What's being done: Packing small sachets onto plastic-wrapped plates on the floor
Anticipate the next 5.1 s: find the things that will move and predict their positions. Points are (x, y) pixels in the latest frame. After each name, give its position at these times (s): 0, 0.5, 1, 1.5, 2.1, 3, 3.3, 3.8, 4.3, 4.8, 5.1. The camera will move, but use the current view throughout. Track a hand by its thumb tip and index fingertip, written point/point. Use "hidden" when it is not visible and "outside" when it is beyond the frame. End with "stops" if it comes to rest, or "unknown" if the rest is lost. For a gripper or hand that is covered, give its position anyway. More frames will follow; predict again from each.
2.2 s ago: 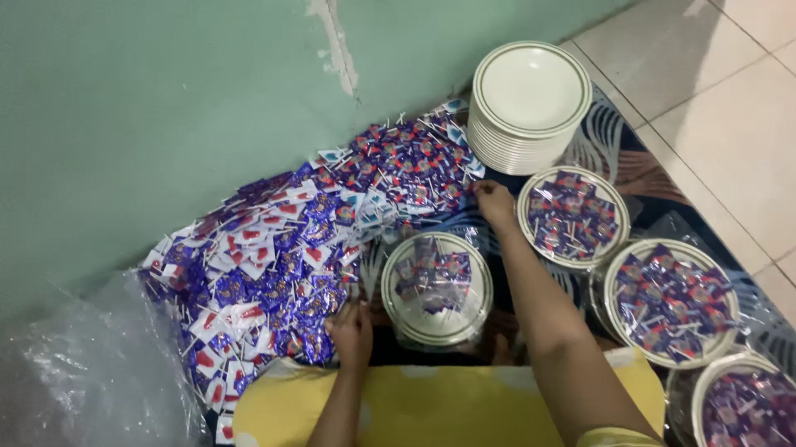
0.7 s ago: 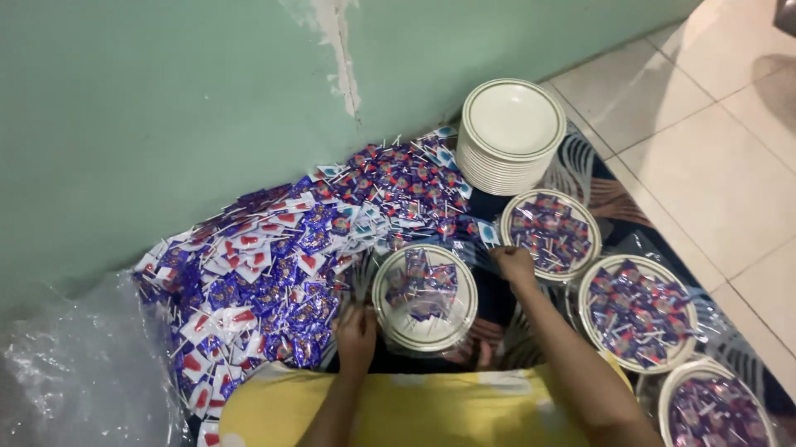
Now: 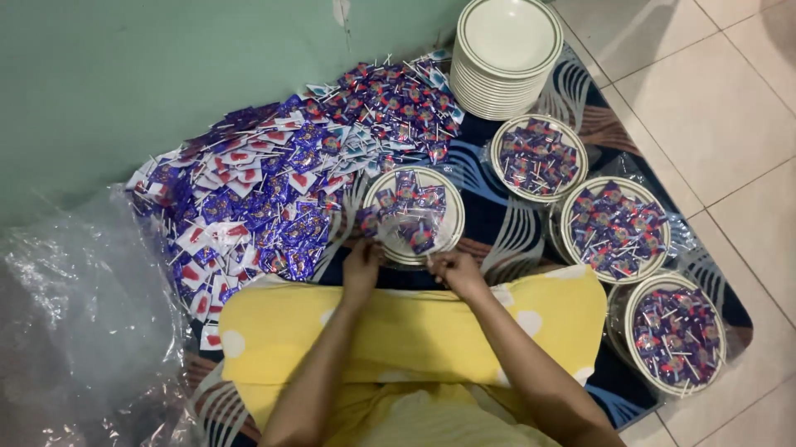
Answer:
purple and white lollipop sachet: (420, 237) (419, 233) (409, 219) hidden hidden hidden hidden hidden hidden hidden hidden
purple and white lollipop sachet: (368, 221) (354, 227) (353, 230) (408, 246) (422, 221) (421, 221) (436, 220) hidden hidden hidden hidden
left hand: (379, 252)/(380, 242) (361, 252)/(365, 249) (362, 253)/(363, 249) (397, 267)/(399, 264) (421, 236)/(422, 243) (417, 242)/(413, 240) (439, 236)/(434, 234) (395, 224)/(392, 221) (365, 210)/(361, 214) (410, 167)/(408, 164) (411, 148)/(410, 144)
right hand: (434, 269)/(432, 263) (424, 253)/(423, 250) (408, 226)/(413, 226) (457, 231)/(456, 222) (486, 206)/(486, 202) (483, 209)/(483, 206) (486, 211)/(482, 208) (463, 162)/(459, 160) (448, 153)/(446, 154) (451, 145)/(444, 138) (463, 141)/(454, 134)

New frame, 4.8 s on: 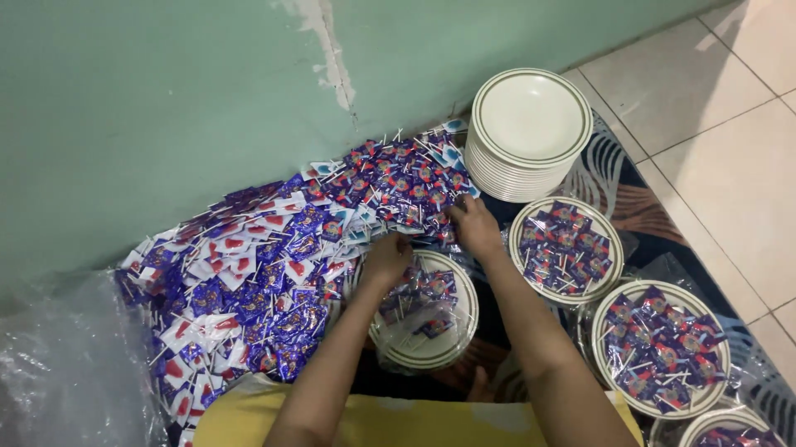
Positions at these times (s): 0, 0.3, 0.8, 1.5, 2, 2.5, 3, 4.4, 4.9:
purple and white lollipop sachet: hidden (453, 223) (455, 223) (447, 302) (434, 309) (427, 309) hidden hidden hidden
purple and white lollipop sachet: hidden hidden (426, 217) (339, 297) (346, 324) (371, 335) (426, 313) (428, 316) (428, 301)
clear plastic plate wrapper: (424, 312) (424, 312) (424, 312) (424, 312) (424, 312) (424, 312) (424, 312) (417, 297) (419, 294)
left hand: (410, 251)/(408, 244) (412, 225)/(413, 218) (416, 216)/(417, 220) (342, 332)/(342, 324) (355, 358)/(356, 352) (365, 374)/(366, 365) (409, 343)/(411, 337) (436, 341)/(437, 344) (438, 313)/(435, 313)
right hand: (457, 224)/(449, 215) (470, 222)/(460, 213) (466, 234)/(461, 220) (475, 311)/(472, 299) (434, 338)/(431, 332) (430, 330)/(425, 321) (505, 303)/(507, 296) (460, 320)/(459, 311) (464, 324)/(463, 315)

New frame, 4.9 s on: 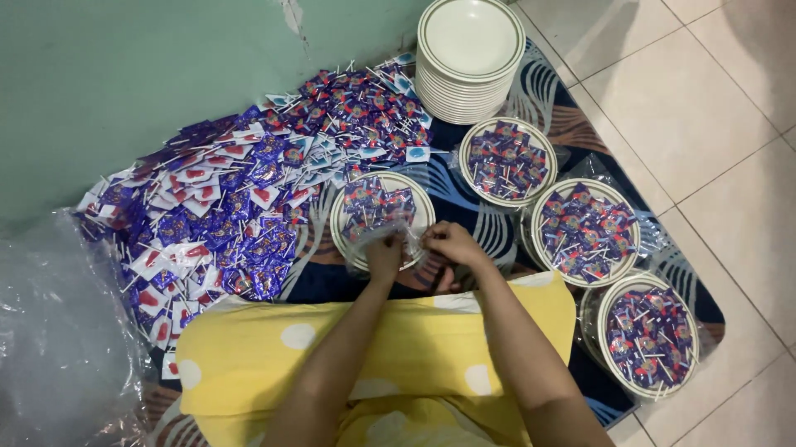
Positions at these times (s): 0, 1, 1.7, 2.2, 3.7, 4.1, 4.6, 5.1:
purple and white lollipop sachet: (418, 154) (418, 154) (425, 154) (424, 190) (382, 231) hidden hidden hidden
purple and white lollipop sachet: hidden hidden hidden (331, 172) (317, 240) (371, 257) (388, 234) (397, 215)
left hand: (400, 238)/(398, 241) (356, 263)/(359, 258) (324, 186)/(332, 190) (337, 181)/(347, 190) (322, 261)/(325, 264) (356, 286)/(360, 281) (392, 244)/(392, 250) (404, 234)/(401, 232)
right hand: (423, 245)/(423, 240) (436, 194)/(434, 177) (438, 175)/(443, 176) (444, 210)/(443, 214) (379, 243)/(385, 241) (431, 242)/(420, 231) (458, 217)/(457, 214) (455, 221)/(453, 220)

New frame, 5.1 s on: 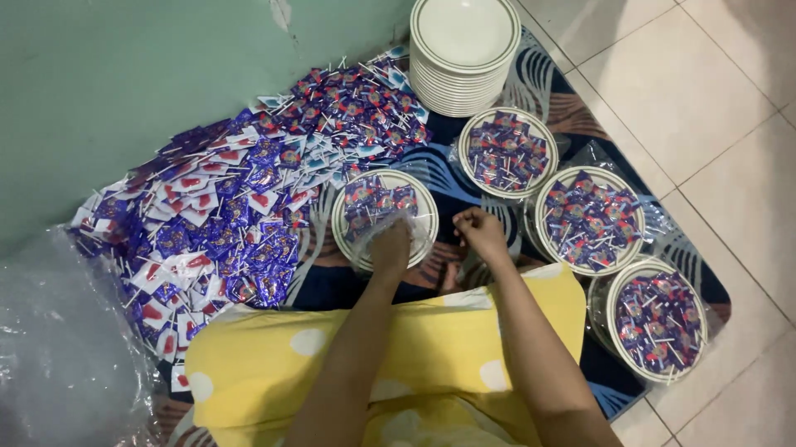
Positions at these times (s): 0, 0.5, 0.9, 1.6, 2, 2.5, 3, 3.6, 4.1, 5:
purple and white lollipop sachet: hidden hidden (416, 145) (433, 187) (430, 202) (437, 211) (394, 259) (394, 246) (394, 246) (396, 230)
purple and white lollipop sachet: hidden hidden (287, 168) (287, 168) (290, 163) (308, 233) (321, 239) (325, 236) (330, 236) (336, 240)
left hand: (407, 236)/(403, 234) (345, 252)/(339, 258) (311, 258)/(308, 253) (320, 187)/(314, 176) (315, 184)/(310, 186) (307, 258)/(311, 253) (320, 269)/(320, 263) (323, 266)/(325, 260) (327, 265)/(330, 261) (329, 266)/(331, 262)
right hand: (458, 222)/(456, 221) (432, 187)/(429, 183) (425, 162)/(429, 139) (429, 196)/(435, 178) (430, 214)/(430, 187) (429, 219)/(441, 203) (401, 266)/(396, 256) (410, 272)/(415, 244) (406, 266)/(417, 264) (390, 235)/(387, 230)

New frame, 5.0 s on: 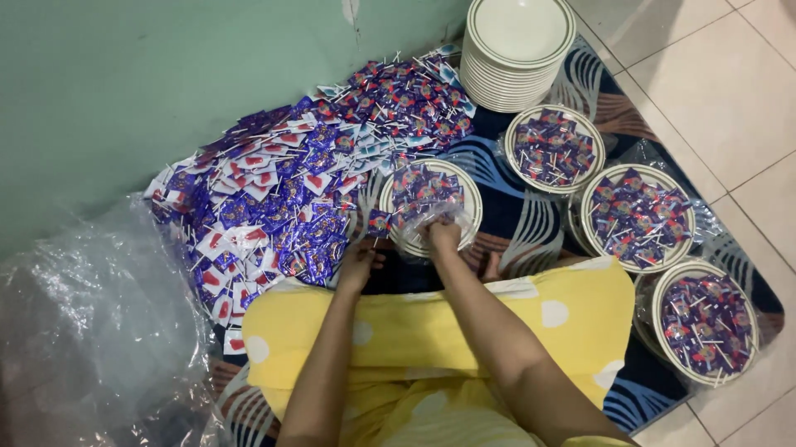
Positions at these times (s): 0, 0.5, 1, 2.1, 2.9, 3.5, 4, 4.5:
purple and white lollipop sachet: (379, 223) (384, 215) (418, 229) hidden hidden hidden hidden hidden
purple and white lollipop sachet: hidden hidden hidden hidden (455, 133) (497, 159) (494, 152) (495, 139)
purple and white lollipop sachet: hidden hidden hidden hidden hidden (364, 131) (363, 125) (380, 147)
left hand: (372, 248)/(373, 245) (375, 247)/(374, 242) (415, 252)/(417, 253) (372, 214)/(365, 205) (356, 214)/(356, 215) (373, 139)/(373, 149) (380, 130)/(375, 142) (374, 165)/(373, 172)
right hand: (430, 223)/(427, 219) (436, 223)/(434, 216) (515, 207)/(510, 201) (470, 149)/(462, 128) (470, 132)/(467, 128) (505, 161)/(507, 162) (484, 165)/(487, 170) (486, 157)/(488, 158)

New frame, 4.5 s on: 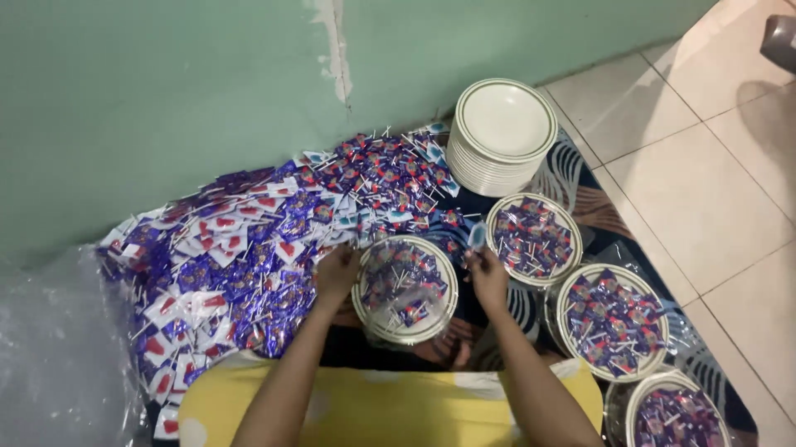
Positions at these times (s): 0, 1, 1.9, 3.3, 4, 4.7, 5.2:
purple and white lollipop sachet: (478, 236) (413, 302) hidden hidden hidden hidden hidden
purple and white lollipop sachet: (362, 236) (347, 294) (367, 297) (419, 307) hidden hidden hidden
purple and white lollipop sachet: hidden hidden hidden (456, 242) (430, 257) (405, 301) hidden
left hand: (354, 255)/(353, 260) (343, 326)/(346, 326) (361, 326)/(367, 324) (411, 335)/(409, 329) (344, 305)/(342, 302) (345, 306)/(339, 303) (327, 285)/(325, 266)
right hand: (468, 254)/(470, 253) (416, 320)/(416, 314) (416, 354)/(407, 342) (469, 270)/(476, 259) (459, 287)/(459, 281) (408, 312)/(417, 309) (440, 269)/(440, 264)

